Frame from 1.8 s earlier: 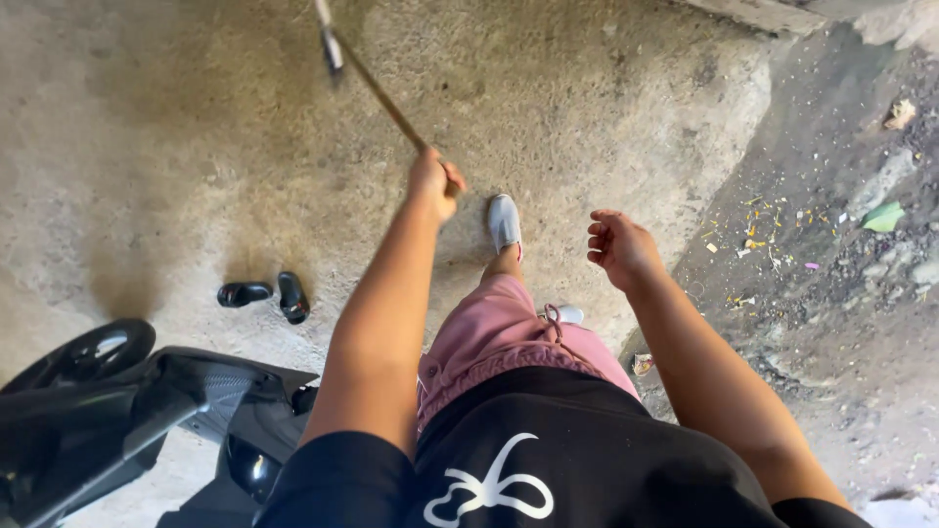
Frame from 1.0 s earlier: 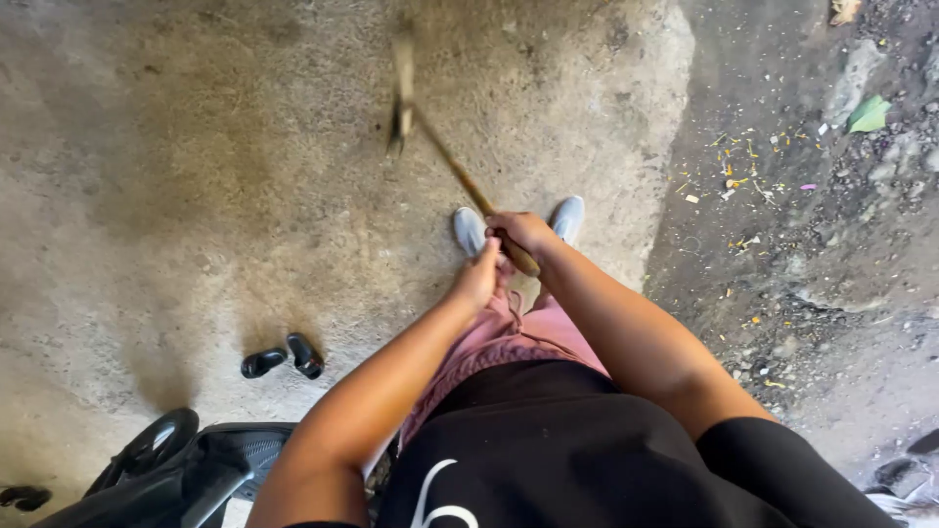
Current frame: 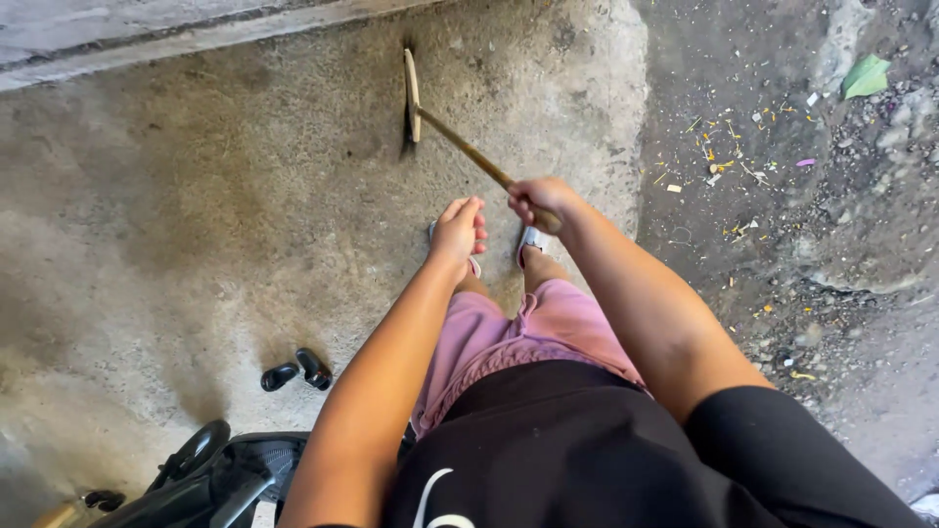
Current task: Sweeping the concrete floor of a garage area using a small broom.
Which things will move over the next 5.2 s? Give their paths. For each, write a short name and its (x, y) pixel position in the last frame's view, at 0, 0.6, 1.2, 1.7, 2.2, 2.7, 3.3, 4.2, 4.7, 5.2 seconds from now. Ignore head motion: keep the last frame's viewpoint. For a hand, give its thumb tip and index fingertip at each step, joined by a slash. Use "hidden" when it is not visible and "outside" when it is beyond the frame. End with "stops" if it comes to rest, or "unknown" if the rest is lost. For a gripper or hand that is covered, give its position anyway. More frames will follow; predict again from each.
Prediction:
small broom with wooden handle: (458, 142) (640, 164) (774, 202) (584, 136) (602, 173) (796, 271) (443, 203) (210, 401) (220, 355) (39, 353)
left hand: (474, 201)/(482, 206) (518, 192)/(524, 198) (541, 202)/(546, 209) (497, 209)/(502, 215) (537, 196)/(542, 204) (565, 194)/(572, 201) (353, 192)/(375, 191) (226, 426)/(234, 403) (196, 392)/(210, 372) (112, 371)/(130, 351)
right hand: (511, 189)/(515, 200) (636, 243)/(634, 240) (720, 281)/(720, 272) (624, 193)/(630, 198) (618, 275)/(620, 275) (750, 328)/(749, 330) (500, 224)/(509, 230) (245, 376)/(247, 375) (223, 311)/(225, 314) (49, 323)/(69, 316)

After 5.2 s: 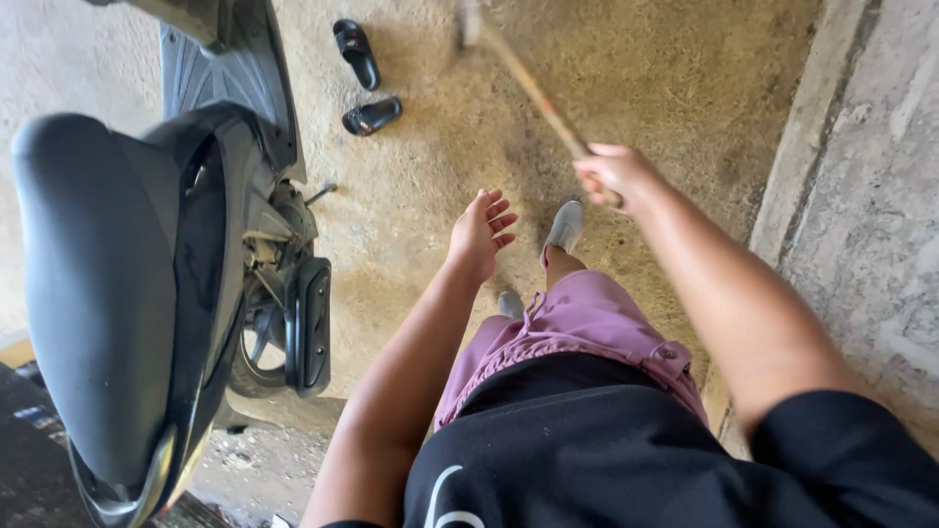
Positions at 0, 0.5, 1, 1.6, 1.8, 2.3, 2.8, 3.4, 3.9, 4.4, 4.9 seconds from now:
small broom with wooden handle: (525, 81) (690, 190) (603, 56) (660, 395) (647, 304) (589, 399) (572, 509) outside (632, 450) outside (591, 500)
left hand: (483, 194)/(500, 194) (512, 169)/(527, 178) (501, 119)/(512, 133) (612, 208)/(609, 220) (610, 242)/(605, 251) (585, 327)/(581, 328) (594, 453)/(587, 448) (595, 459)/(586, 452) (599, 455)/(590, 444) (596, 459)/(586, 450) (598, 503)/(587, 491)
right hand: (577, 169)/(570, 155) (706, 290)/(708, 302) (602, 140)/(597, 145) (608, 421)/(604, 426) (583, 374)/(579, 367) (551, 463)/(544, 474) outside outside (580, 469)/(573, 477) outside (532, 527)/outside

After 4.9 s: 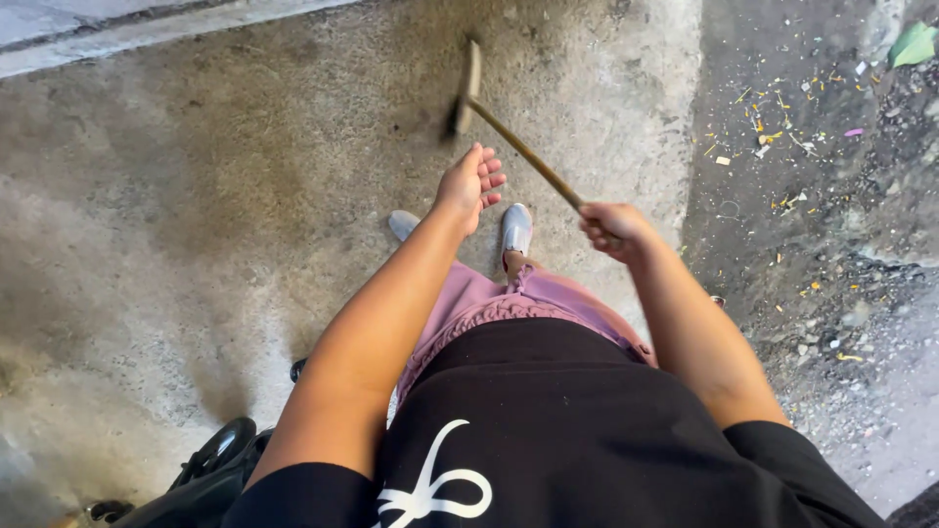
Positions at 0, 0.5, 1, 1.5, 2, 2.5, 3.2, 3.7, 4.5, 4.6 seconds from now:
small broom with wooden handle: (514, 142) (813, 255) (382, 143) (151, 286) (70, 330) outside outside (16, 410) (9, 450) outside
left hand: (476, 146)/(495, 153) (438, 191)/(460, 190) (305, 220)/(329, 209) (146, 330)/(163, 311) (100, 363)/(108, 343) outside (34, 359)/(43, 336) (39, 422)/(49, 400) outside/(1, 432) outside
right hand: (583, 208)/(587, 216) (773, 279)/(779, 279) (460, 186)/(459, 184) (214, 261)/(225, 258) (103, 279)/(112, 278) outside outside outside/(3, 365) outside outside

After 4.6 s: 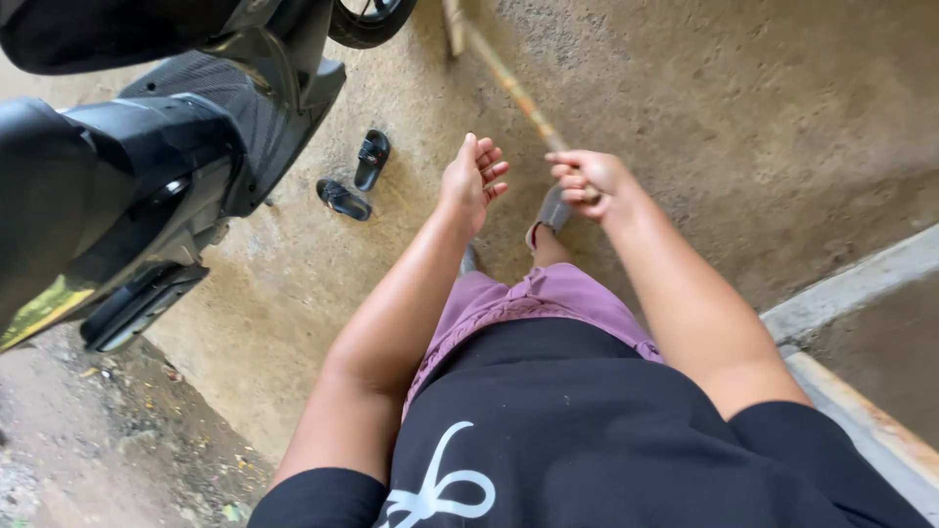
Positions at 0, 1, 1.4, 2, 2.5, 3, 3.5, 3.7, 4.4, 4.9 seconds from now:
small broom with wooden handle: (503, 76) outside outside outside outside outside outside outside outside outside
left hand: (470, 137)/(493, 143) outside outside outside outside outside outside outside outside outside
right hand: (562, 154)/(553, 158) (678, 12)/(681, 20) outside outside outside outside outside outside outside outside

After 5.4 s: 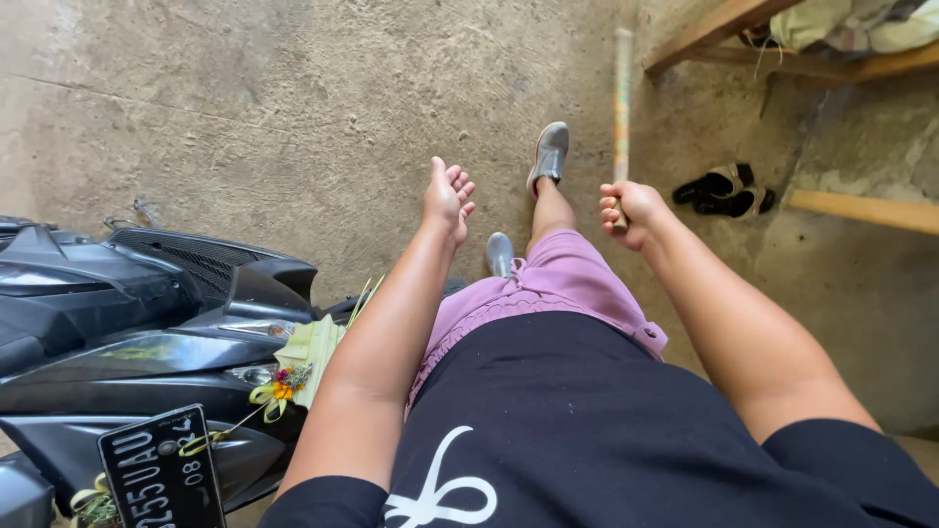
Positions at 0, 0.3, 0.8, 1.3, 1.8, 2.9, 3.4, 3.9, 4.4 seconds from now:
small broom with wooden handle: (622, 110) (534, 56) outside outside outside outside outside (422, 41) outside
left hand: (434, 159)/(459, 165) (438, 87)/(462, 102) outside/(482, 5) outside outside outside outside outside outside
right hand: (608, 188)/(610, 192) (538, 123)/(554, 119) (674, 31)/(688, 23) outside outside outside outside outside outside

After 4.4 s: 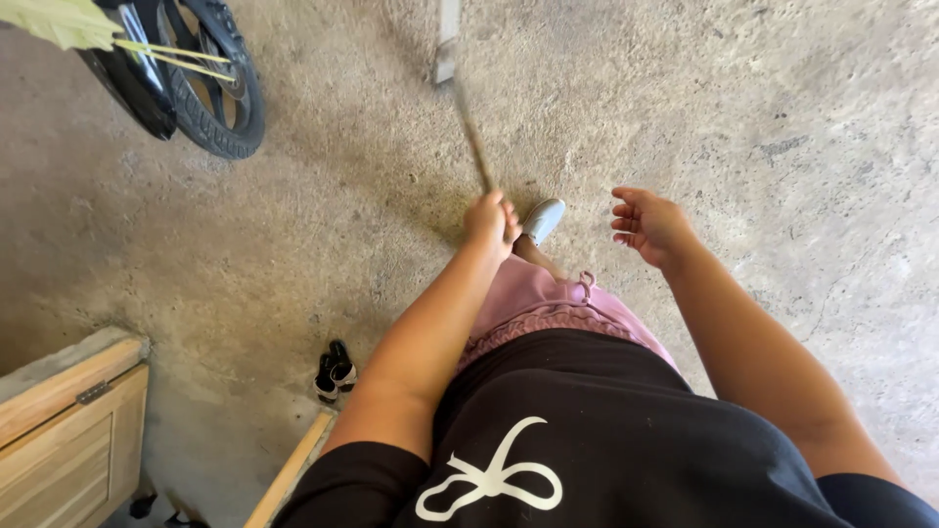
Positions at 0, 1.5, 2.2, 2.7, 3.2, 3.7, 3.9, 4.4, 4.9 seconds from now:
small broom with wooden handle: (467, 117) outside outside outside outside outside outside outside outside
left hand: (499, 187)/(503, 195) outside outside outside outside outside outside outside outside
right hand: (627, 192)/(613, 194) outside outside outside outside outside outside outside outside

